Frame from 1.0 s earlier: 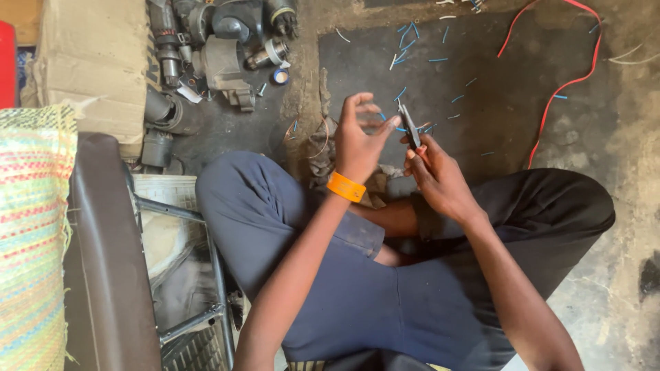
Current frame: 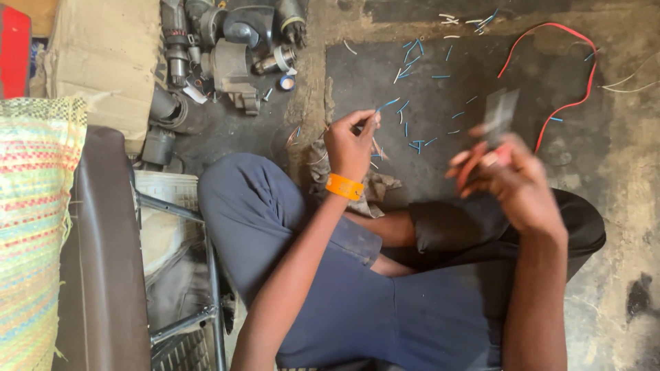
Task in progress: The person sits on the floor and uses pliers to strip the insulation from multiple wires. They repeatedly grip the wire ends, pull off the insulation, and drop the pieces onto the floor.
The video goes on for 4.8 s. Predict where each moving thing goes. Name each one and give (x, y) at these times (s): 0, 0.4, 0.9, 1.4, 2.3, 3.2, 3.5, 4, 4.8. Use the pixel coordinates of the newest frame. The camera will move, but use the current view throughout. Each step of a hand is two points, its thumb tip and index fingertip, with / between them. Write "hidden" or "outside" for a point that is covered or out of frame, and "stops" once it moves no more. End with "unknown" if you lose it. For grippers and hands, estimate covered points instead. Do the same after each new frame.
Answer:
red-handled pliers: (491, 146) (423, 155) (426, 148) (427, 148) (421, 150) (420, 153) (421, 155) (447, 134) (414, 157)
thin wire with blue insulation: (375, 129) (390, 151) (394, 187) (397, 187) (396, 187) (400, 190) (397, 198) (419, 150) (418, 152)
left hand: (378, 119)/(377, 117) (397, 130)/(400, 131) (412, 145)/(417, 153) (410, 148)/(416, 152) (412, 148)/(417, 159) (413, 150)/(409, 151) (413, 152)/(408, 152) (418, 153)/(422, 159) (411, 142)/(412, 120)
right hand: (484, 160)/(475, 136) (427, 176)/(426, 149) (423, 164)/(426, 139) (425, 166)/(429, 138) (421, 169)/(425, 143) (418, 172)/(418, 159) (417, 175)/(415, 152) (435, 156)/(436, 152) (413, 163)/(410, 156)

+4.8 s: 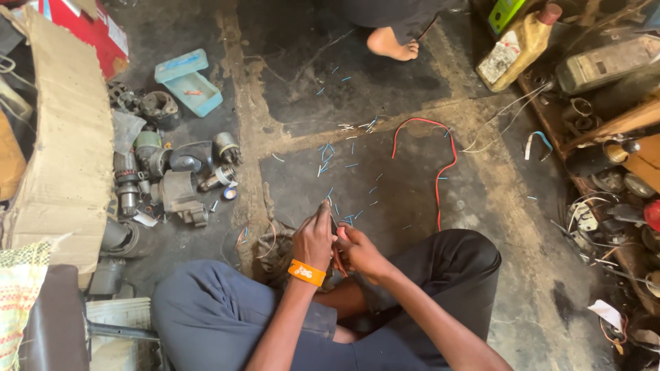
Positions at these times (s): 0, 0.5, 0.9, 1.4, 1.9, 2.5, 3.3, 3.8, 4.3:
red-handled pliers: (336, 233) (341, 224) (344, 224) (345, 221) stops
thin wire with blue insulation: (336, 228) (336, 229) (332, 228) (333, 226) (336, 226) (337, 226) (325, 220) (333, 223) (335, 227)
left hand: (329, 221)/(324, 204) (332, 223)/(333, 222) (338, 225)/(333, 225) (344, 228)/(335, 229) (346, 228)/(330, 237) (347, 225)/(325, 238) (321, 210)/(316, 228) (325, 212)/(324, 230) (330, 214)/(326, 233)
right hand: (336, 237)/(333, 233) (346, 244)/(343, 228) (343, 238)/(340, 233) (345, 236)/(343, 236) (346, 233)/(342, 235) (350, 232)/(343, 234) (354, 236)/(345, 236) (352, 233)/(344, 232) (347, 234)/(343, 214)

